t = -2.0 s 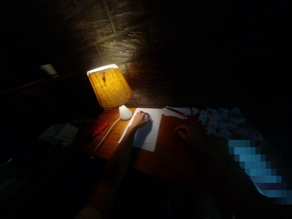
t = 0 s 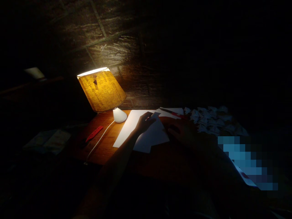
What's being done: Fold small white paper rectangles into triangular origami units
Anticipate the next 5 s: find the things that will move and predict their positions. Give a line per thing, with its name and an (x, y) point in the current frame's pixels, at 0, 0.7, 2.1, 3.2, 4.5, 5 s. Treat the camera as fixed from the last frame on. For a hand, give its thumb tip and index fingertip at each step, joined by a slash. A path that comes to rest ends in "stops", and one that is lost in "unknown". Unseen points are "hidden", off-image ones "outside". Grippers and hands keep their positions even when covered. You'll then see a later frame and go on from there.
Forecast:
white paper sheet: (152, 130) (159, 130) (159, 126) (158, 125) (164, 128) (163, 128)
left hand: (156, 118)/(155, 117) (156, 117)/(155, 112) (142, 112)/(142, 112) (149, 113)/(149, 114) (157, 120)/(157, 119) (158, 121)/(157, 119)
right hand: (169, 129)/(166, 126) (172, 128)/(171, 131) (173, 127)/(172, 129) (171, 126)/(170, 128) (173, 124)/(174, 128) (172, 126)/(175, 130)

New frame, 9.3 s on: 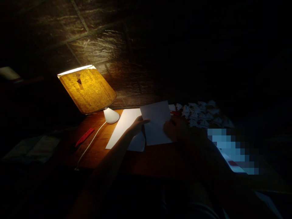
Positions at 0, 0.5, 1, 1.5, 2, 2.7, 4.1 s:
right hand: (167, 122)/(170, 125) (167, 122)/(172, 125) (167, 123)/(170, 125) (166, 122)/(170, 124) (166, 123)/(170, 124) (169, 120)/(167, 120) unknown

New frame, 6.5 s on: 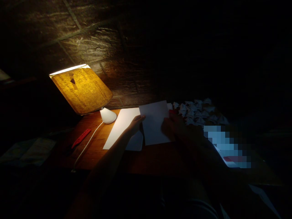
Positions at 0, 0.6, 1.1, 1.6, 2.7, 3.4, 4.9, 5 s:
white paper sheet: (155, 123) (151, 126) (151, 130) (155, 133) (157, 132) (156, 133) (158, 137) (158, 138)
left hand: (147, 116)/(146, 119) (142, 111)/(147, 116) (150, 122)/(148, 119) (152, 126)/(152, 119) (151, 123)/(149, 127) unknown
right hand: (164, 118)/(164, 120) (155, 128)/(151, 120) (158, 124)/(154, 116) (156, 125)/(155, 128) (156, 126)/(156, 125) (155, 126)/(156, 126) (156, 115)/(157, 119) (156, 115)/(158, 118)

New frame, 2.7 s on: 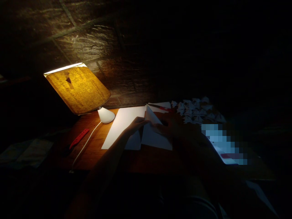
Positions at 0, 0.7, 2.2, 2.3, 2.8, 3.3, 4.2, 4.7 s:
white paper sheet: (155, 131) (154, 132) (157, 136) (157, 136) (157, 134) (159, 137) (159, 139) (148, 123)
right hand: (154, 125)/(155, 124) (154, 124)/(154, 125) (154, 114)/(156, 118) (155, 114)/(156, 117) (155, 111)/(159, 115) (155, 111)/(160, 117) unknown

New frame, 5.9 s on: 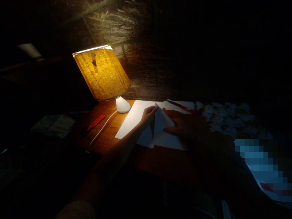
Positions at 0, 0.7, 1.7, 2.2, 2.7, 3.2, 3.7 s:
left hand: (160, 106)/(154, 114) (160, 106)/(153, 114) (160, 107)/(153, 114) (159, 104)/(152, 113) (165, 110)/(159, 116) stops
right hand: (164, 131)/(164, 127) (163, 133)/(161, 126) (164, 135)/(160, 127) (164, 137)/(160, 128) (163, 131)/(161, 123) (164, 130)/(161, 122) (164, 130)/(161, 119)

